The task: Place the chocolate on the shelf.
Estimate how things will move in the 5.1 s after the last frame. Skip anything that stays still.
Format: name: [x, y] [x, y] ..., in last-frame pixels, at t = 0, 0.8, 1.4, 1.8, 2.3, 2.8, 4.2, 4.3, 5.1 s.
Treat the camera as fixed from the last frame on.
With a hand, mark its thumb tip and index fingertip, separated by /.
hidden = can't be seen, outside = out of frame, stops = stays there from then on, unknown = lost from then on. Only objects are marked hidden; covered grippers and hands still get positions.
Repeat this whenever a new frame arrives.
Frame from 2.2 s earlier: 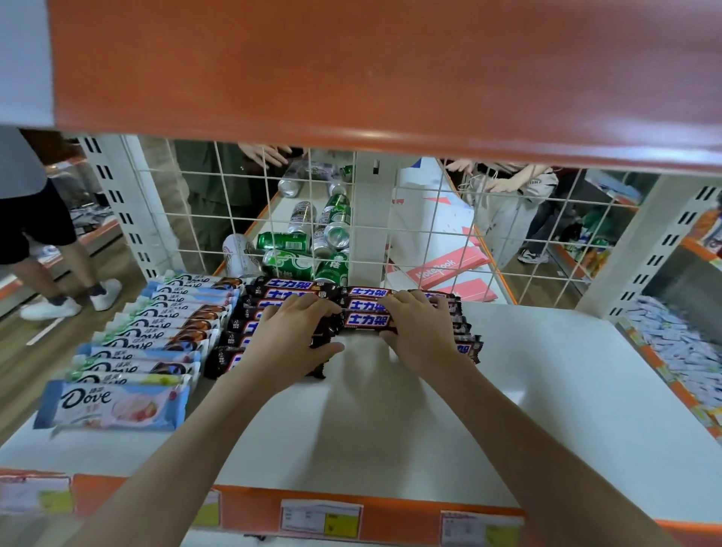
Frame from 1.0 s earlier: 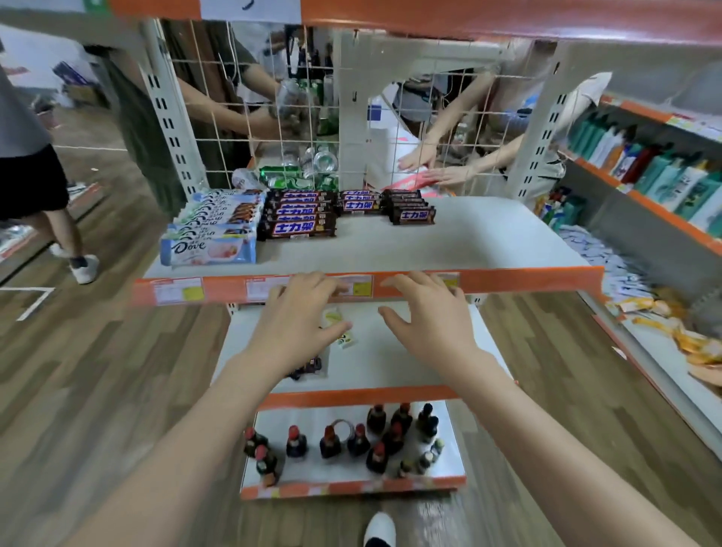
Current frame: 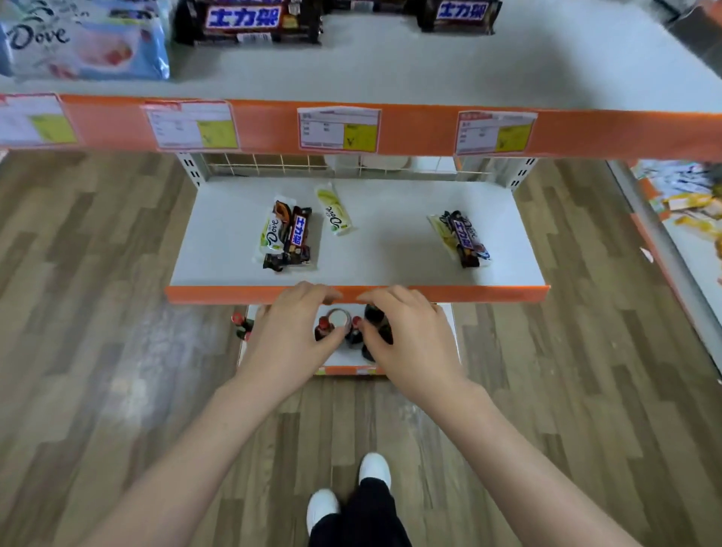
white and brown Dove bar: [276, 227] [276, 227] [279, 220] [307, 240] [329, 255] [338, 260] [324, 252] [333, 256] [345, 263]
yellow Dove bar: [333, 210] [333, 210] [325, 209] [342, 225] [374, 242] [380, 243] [375, 253] [375, 252] [380, 254]
Snickers bar: [298, 233] [298, 233] [298, 233] [318, 239] [339, 245] [345, 242] [343, 229] stops
left hand: [344, 323]/[341, 297] [326, 273]/[322, 255] [293, 243]/[284, 229] [323, 259]/[316, 245] [321, 272]/[337, 245] [332, 259]/[343, 239] [334, 254]/[316, 238] [334, 257]/[332, 241] [343, 269]/[345, 248]
right hand: [362, 319]/[358, 299] [337, 272]/[335, 258] [323, 244]/[326, 222] [340, 257]/[343, 236] [372, 260]/[363, 241] [393, 250]/[385, 232] [380, 262]/[384, 241] [380, 263]/[385, 242] [386, 268]/[389, 246]

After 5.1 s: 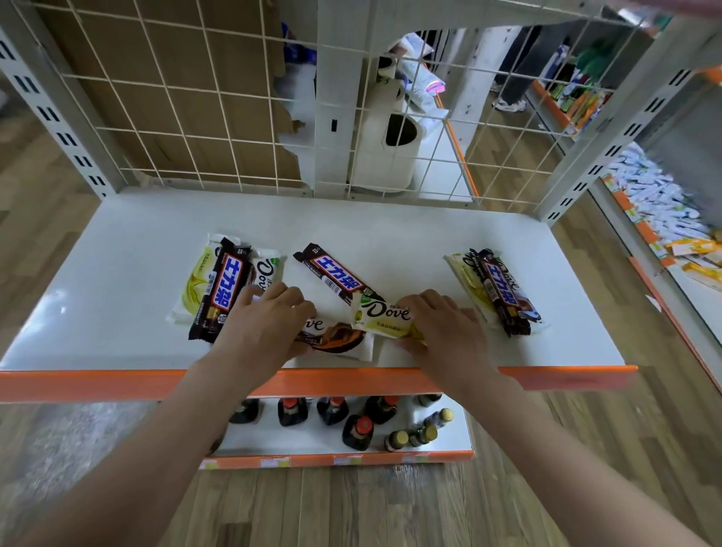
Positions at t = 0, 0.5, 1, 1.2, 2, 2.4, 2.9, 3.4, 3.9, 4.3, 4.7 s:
white and brown Dove bar: [325, 335] [314, 299] [149, 430] hidden hidden hidden hidden hidden hidden hidden hidden
yellow Dove bar: [387, 317] [398, 300] [463, 410] hidden hidden hidden hidden hidden hidden hidden hidden
left hand: [320, 337]/[325, 301] [318, 345]/[306, 292] [250, 505]/[238, 310] unknown
right hand: [392, 337]/[396, 300] [416, 328]/[416, 265] outside/[514, 306] unknown

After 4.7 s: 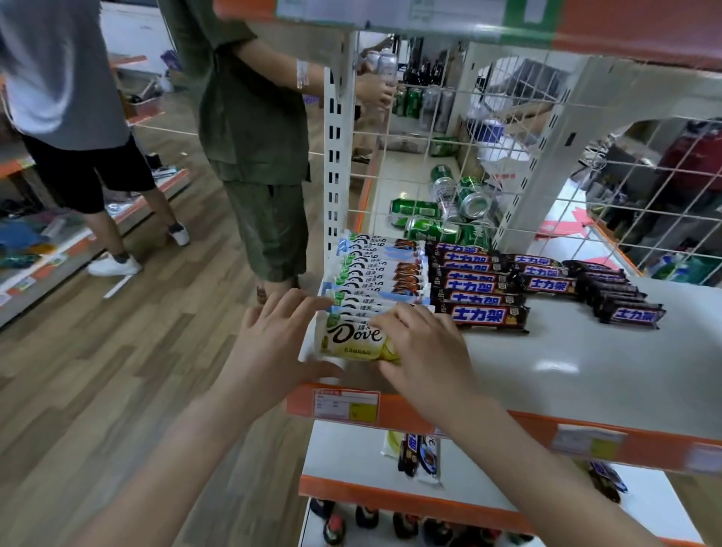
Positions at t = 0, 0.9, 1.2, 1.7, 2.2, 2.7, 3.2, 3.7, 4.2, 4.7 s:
yellow Dove bar: [359, 338] [360, 340] [373, 343] stops
Snickers bar: [498, 456] [498, 456] [498, 456] [498, 456] [498, 456] [498, 456] [498, 456] [498, 456] [493, 457] [527, 471]
white and blue Dove bar: [429, 457] [429, 457] [429, 457] [429, 457] [429, 457] [429, 457] [429, 457] [429, 457] [449, 457] [493, 483]
left hand: [346, 370]/[335, 301] [354, 360]/[339, 297] [364, 368]/[350, 302] [470, 438]/[450, 361] outside/[635, 504] outside outside/[489, 519] [426, 480]/[440, 458] [445, 478]/[455, 460] [469, 476]/[485, 442]
right hand: [380, 355]/[369, 319] [382, 358]/[376, 323] [411, 353]/[410, 319] [555, 421]/[550, 373] outside outside outside/[535, 531] [491, 477]/[482, 453] [490, 463]/[484, 439] [516, 471]/[522, 453]

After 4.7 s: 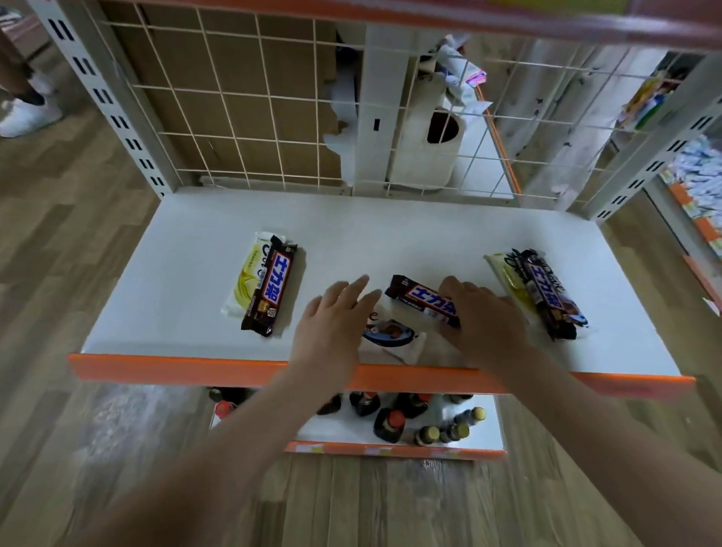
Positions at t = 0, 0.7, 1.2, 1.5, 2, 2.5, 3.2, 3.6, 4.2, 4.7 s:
Snickers bar: [429, 301] [446, 296] [508, 294] [619, 363] hidden hidden hidden hidden hidden hidden
white and blue Dove bar: [386, 332] [369, 317] [366, 329] [274, 398] hidden hidden hidden outside outside outside
left hand: [355, 328]/[380, 278] [360, 325]/[357, 291] [336, 348]/[341, 297] [193, 490]/[214, 370] unknown
right hand: [428, 314]/[439, 289] [443, 305]/[447, 282] [497, 311]/[497, 257] [563, 378]/[557, 274] unknown

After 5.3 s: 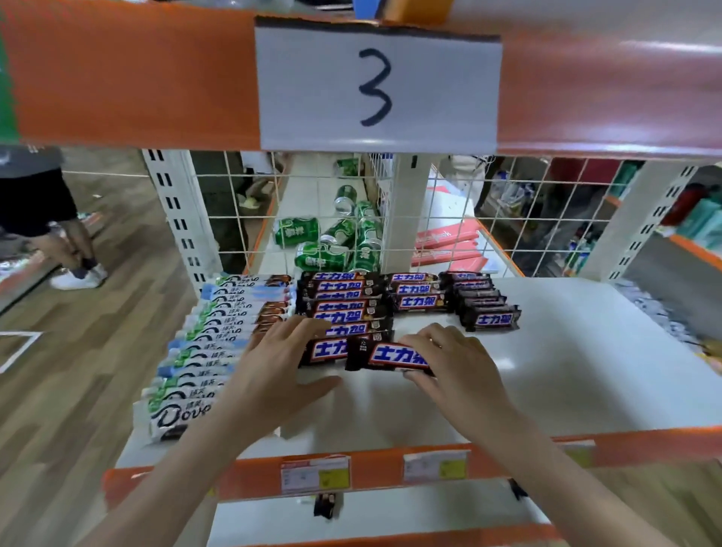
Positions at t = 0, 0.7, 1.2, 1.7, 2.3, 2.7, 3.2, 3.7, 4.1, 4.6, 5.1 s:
Snickers bar: [395, 355] [340, 355] [341, 358] stops
yellow Dove bar: hidden hidden hidden hidden hidden hidden [499, 459] [499, 459] [493, 454] [485, 485] [483, 498]
Snickers bar: hidden hidden hidden [522, 475] [522, 475] [522, 475] [522, 475] [522, 475] [513, 458] [516, 471] [509, 468]
left hand: [342, 375]/[330, 320] [320, 372]/[306, 313] [328, 369]/[310, 317] [325, 378]/[314, 329] [365, 514]/[352, 440] outside outside [518, 521]/[506, 485] [489, 473]/[496, 446] [470, 514]/[477, 484] [483, 503]/[477, 476]
right hand: [399, 368]/[395, 332] [364, 359]/[340, 331] [351, 366]/[342, 328] [391, 370]/[390, 334] [455, 470]/[442, 423] outside outside [547, 528]/[535, 501] [515, 482]/[519, 459] [546, 493]/[531, 469] [509, 477]/[515, 463]

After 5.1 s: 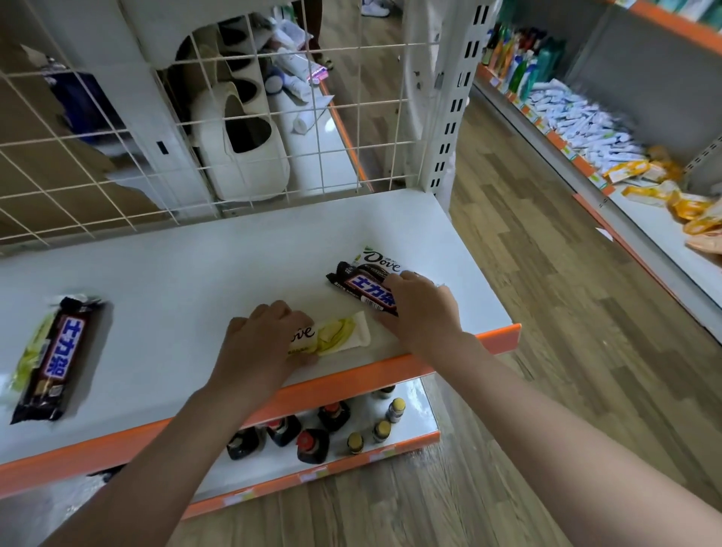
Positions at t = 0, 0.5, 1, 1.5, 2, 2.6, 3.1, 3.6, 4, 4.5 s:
yellow Dove bar: [320, 337] [274, 338] [143, 382] outside hidden hidden hidden hidden hidden hidden
Snickers bar: [368, 289] [373, 304] [289, 330] hidden hidden hidden hidden hidden hidden hidden
left hand: [323, 345]/[319, 311] [263, 376]/[255, 338] [159, 409]/[151, 350] outside unknown
right hand: [371, 303]/[385, 283] [393, 308]/[383, 279] [339, 343]/[312, 291] outside/[4, 483] unknown

